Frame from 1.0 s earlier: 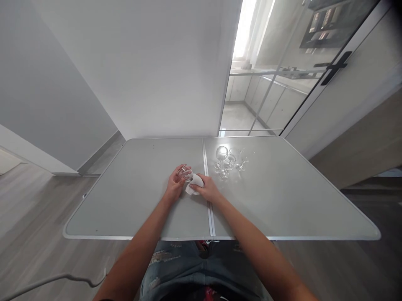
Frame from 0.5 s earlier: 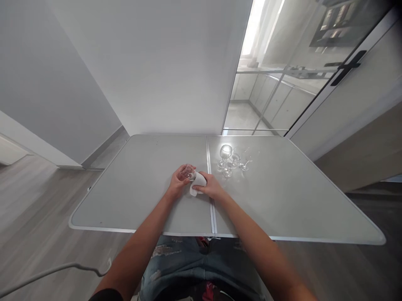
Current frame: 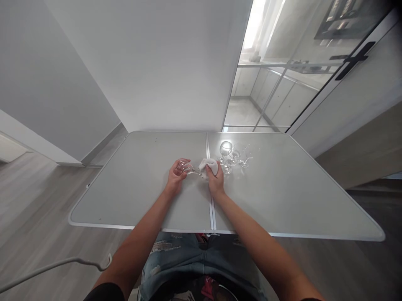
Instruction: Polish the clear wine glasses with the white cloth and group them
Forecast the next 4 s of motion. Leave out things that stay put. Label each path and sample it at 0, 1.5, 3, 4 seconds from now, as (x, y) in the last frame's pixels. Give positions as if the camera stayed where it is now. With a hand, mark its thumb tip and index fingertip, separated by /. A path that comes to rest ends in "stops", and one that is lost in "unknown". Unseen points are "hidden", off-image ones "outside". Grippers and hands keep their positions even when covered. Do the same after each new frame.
white cloth: (209, 166) (203, 171) (201, 174) (199, 173)
right hand: (206, 166)/(207, 165) (208, 165)/(202, 161) (200, 175)/(195, 172) (197, 176)/(197, 168)

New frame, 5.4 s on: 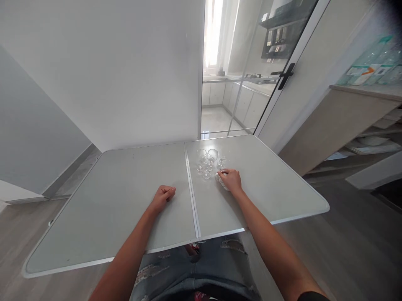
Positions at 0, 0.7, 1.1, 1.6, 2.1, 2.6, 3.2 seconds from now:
white cloth: (222, 181) (214, 189) (191, 197) (197, 198) stops
left hand: (175, 188)/(165, 198) (184, 197)/(172, 202) (182, 202)/(179, 206) (183, 199)/(170, 200) (183, 197)/(170, 199) (183, 197)/(171, 199) (184, 195)/(174, 199)
right hand: (220, 172)/(219, 173) (210, 185)/(211, 189) (186, 197)/(186, 199) (187, 196)/(192, 197) (187, 196)/(192, 197) (187, 195)/(192, 197) (186, 194)/(195, 196)

